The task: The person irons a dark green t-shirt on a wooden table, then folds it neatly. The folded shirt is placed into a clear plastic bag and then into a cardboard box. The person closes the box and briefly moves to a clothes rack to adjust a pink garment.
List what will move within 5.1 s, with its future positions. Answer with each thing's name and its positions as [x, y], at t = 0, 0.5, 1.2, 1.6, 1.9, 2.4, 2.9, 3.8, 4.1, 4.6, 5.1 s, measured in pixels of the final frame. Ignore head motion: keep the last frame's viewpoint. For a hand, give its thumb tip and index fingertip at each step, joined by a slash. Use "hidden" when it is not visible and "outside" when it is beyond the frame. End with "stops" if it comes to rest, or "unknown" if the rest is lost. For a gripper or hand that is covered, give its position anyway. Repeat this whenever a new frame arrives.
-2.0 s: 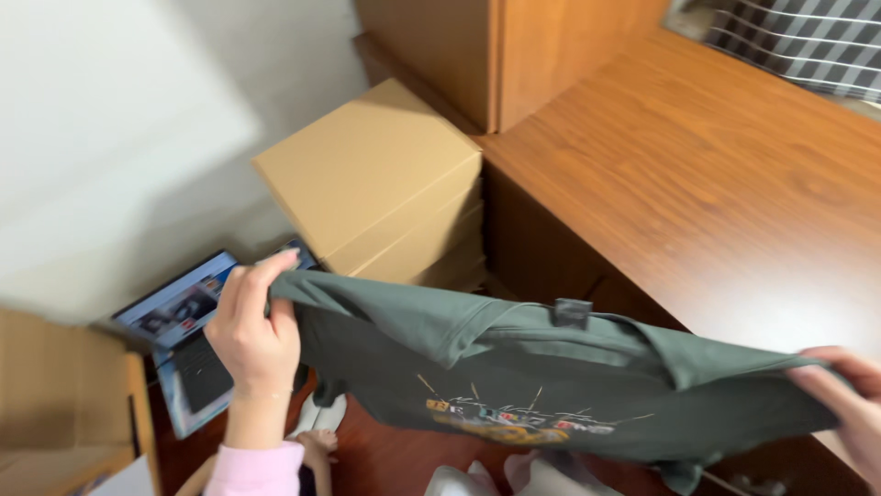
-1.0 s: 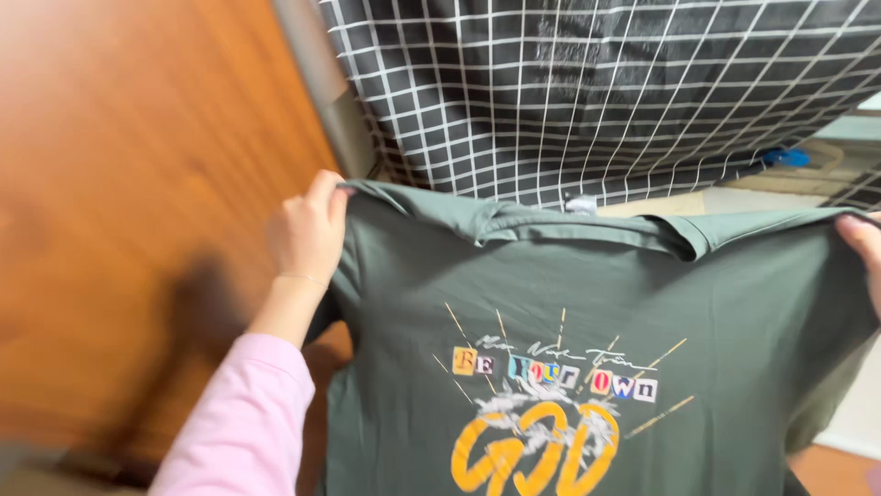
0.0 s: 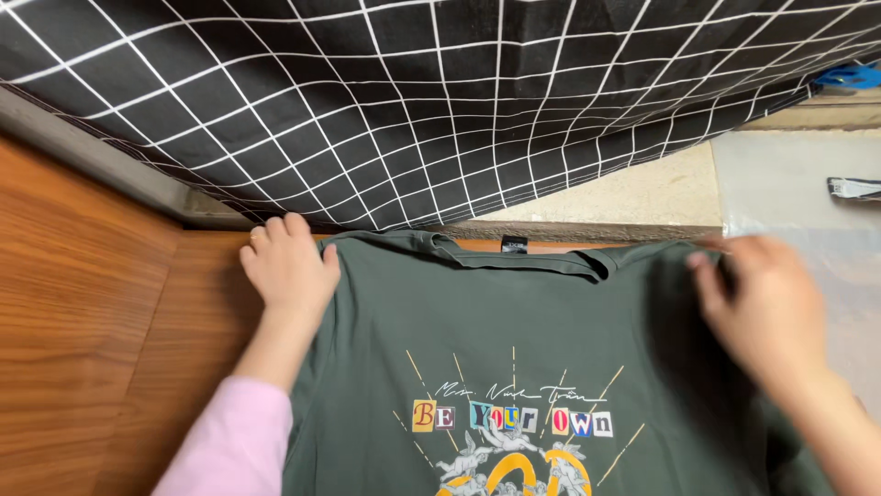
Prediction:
dark green t-shirt: [516, 441] [507, 469] outside outside outside outside outside outside outside outside outside
left hand: [338, 248]/[306, 241] [421, 290]/[408, 265] outside/[384, 443] [306, 471]/[308, 449] [273, 384]/[251, 346] [214, 320]/[210, 330] [231, 355]/[214, 341] [295, 404]/[281, 357] [292, 405]/[274, 364] outside/[412, 444] outside
right hand: [692, 266]/[699, 252] [692, 287]/[684, 265] outside outside outside outside outside outside outside outside outside

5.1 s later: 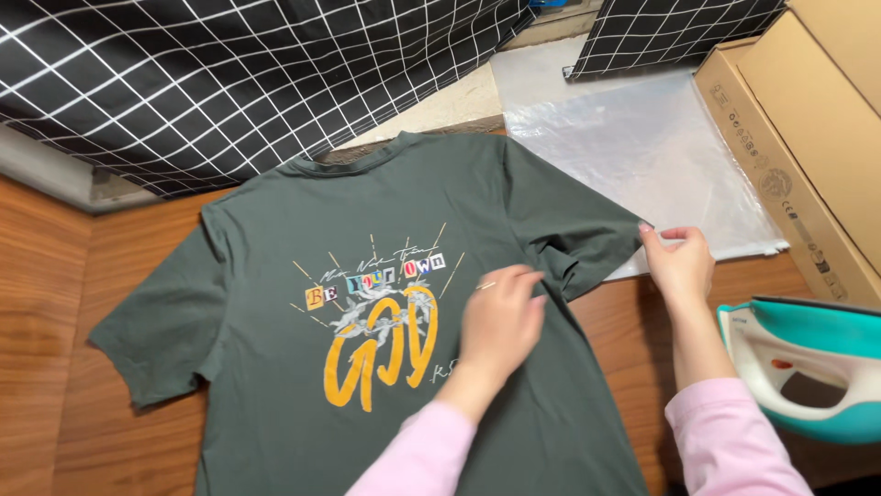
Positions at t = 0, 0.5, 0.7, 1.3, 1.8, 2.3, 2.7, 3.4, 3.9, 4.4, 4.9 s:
teal and white iron: [805, 365] [805, 365] [805, 365] [805, 365] [805, 365] [805, 365] [805, 365] [467, 494] [186, 372] [233, 314] [213, 306]
left hand: [534, 299]/[533, 275] [559, 278]/[546, 271] [575, 291]/[560, 276] [619, 304]/[604, 307] [502, 309]/[488, 285] [375, 367]/[347, 338] [346, 403]/[336, 364] [230, 441]/[238, 417] [153, 378]/[129, 352] [166, 373]/[144, 343] [137, 302]/[155, 290]
right hand: [644, 230]/[662, 240] [640, 224]/[649, 234] [642, 225]/[663, 236] [665, 219]/[694, 206] [597, 254]/[602, 229] [725, 435]/[732, 467] [798, 410]/[836, 412] [453, 494]/[451, 484] [127, 379]/[152, 374] [166, 289]/[214, 265] [305, 359]/[320, 333]

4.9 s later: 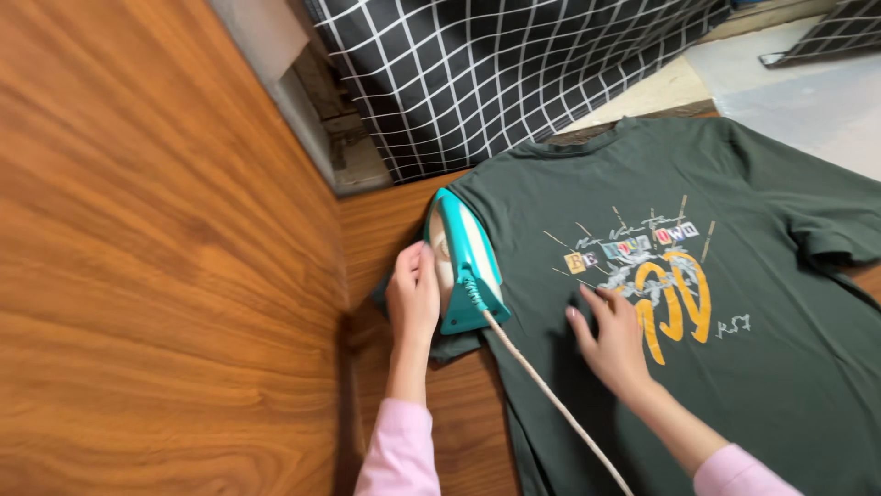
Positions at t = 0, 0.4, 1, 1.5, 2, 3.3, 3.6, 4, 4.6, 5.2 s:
teal and white iron: [464, 265] [442, 300] [525, 310] [535, 238] [602, 208] [716, 188] [622, 212] [528, 241] [520, 243] [568, 405]
left hand: [430, 250]/[425, 245] [438, 273]/[437, 292] [509, 277]/[524, 302] [467, 267]/[444, 242] [464, 268]/[440, 242] [751, 148]/[733, 163] [636, 178]/[618, 184] [513, 207]/[514, 227] [459, 311]/[451, 286] [455, 295]/[456, 279]
right hand: [569, 309]/[577, 285] [574, 336]/[580, 302] [515, 323]/[518, 287] [542, 232]/[530, 208] [615, 190]/[605, 181] [763, 226]/[747, 204] [757, 230]/[745, 207] [758, 228]/[750, 207] [520, 228]/[518, 206] [594, 426]/[573, 383]

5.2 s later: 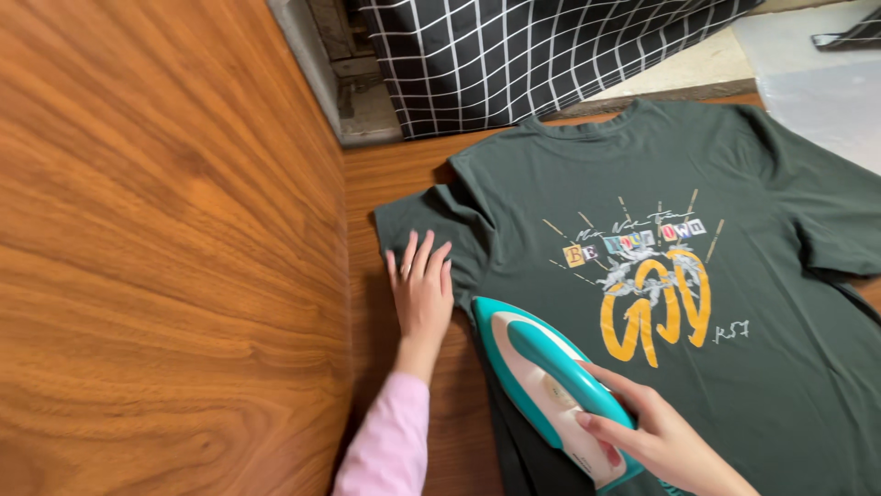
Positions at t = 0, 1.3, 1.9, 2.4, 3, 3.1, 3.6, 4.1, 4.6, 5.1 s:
teal and white iron: [555, 393] outside [833, 317] [781, 315] [552, 364] [537, 364] [549, 381] [626, 452] outside [869, 417]
left hand: [449, 265]/[451, 248] [469, 342]/[469, 296] [767, 308]/[751, 292] outside/[871, 340] [595, 393]/[575, 368] [549, 382]/[536, 365] [506, 424]/[503, 381] [502, 420]/[515, 384] [496, 421]/[510, 384] outside
right hand: [580, 417]/[561, 370] outside outside outside/[863, 345] [846, 337]/[845, 332] [836, 332]/[839, 322] [573, 400]/[567, 351] [671, 495]/[666, 433] outside outside

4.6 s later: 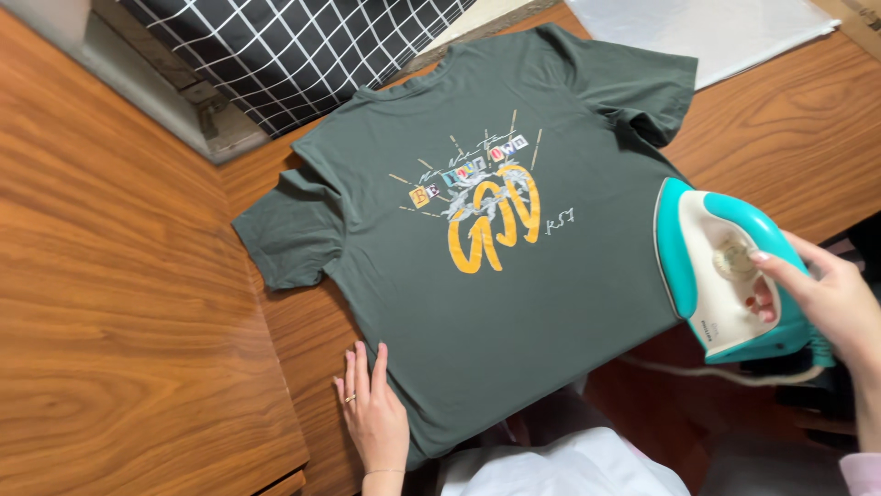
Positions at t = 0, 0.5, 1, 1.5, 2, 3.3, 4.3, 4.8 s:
teal and white iron: [730, 276] [734, 268] [694, 289] [472, 455] [597, 272] [700, 12] outside outside
left hand: [380, 383]/[383, 347] [695, 295]/[677, 268] [714, 309]/[692, 305] [439, 476]/[425, 451] [597, 290]/[577, 281] [513, 107]/[497, 86] [685, 49]/[670, 63] [623, 43]/[615, 59]
right hand: [753, 259]/[749, 241] [789, 229]/[745, 233] [740, 262]/[718, 250] [735, 248]/[725, 245] [653, 229]/[606, 246] [666, 39]/[647, 57] [681, 41]/[660, 71] [659, 76]/[645, 74]

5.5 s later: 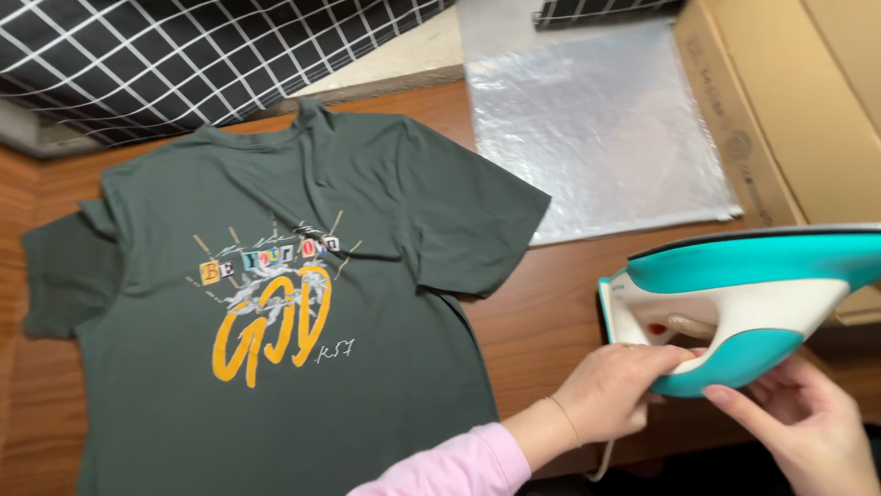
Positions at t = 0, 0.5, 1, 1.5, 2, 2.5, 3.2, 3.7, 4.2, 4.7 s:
dark green t-shirt: [273, 328] [273, 328] [273, 328] [288, 338] [303, 365] [268, 302] stops
teal and white iron: [736, 303] [686, 393] outside outside hidden hidden [637, 451] [416, 478] outside outside
left hand: [652, 402]/[699, 359] [606, 425]/[629, 385] [165, 413]/[148, 390] [150, 369]/[133, 340] [149, 326]/[135, 303] [196, 336]/[178, 301] [86, 395]/[64, 362] [84, 427]/[59, 396] [47, 441]/[40, 407] [72, 435]/[78, 403]
right hand: [715, 397]/[723, 354] [689, 433]/[713, 398] [493, 390]/[494, 376] [423, 330]/[424, 299] [416, 290]/[418, 261] [313, 357]/[307, 324] [659, 452]/[729, 490] [503, 425]/[526, 445] outside/[31, 483] [114, 457]/[145, 443]

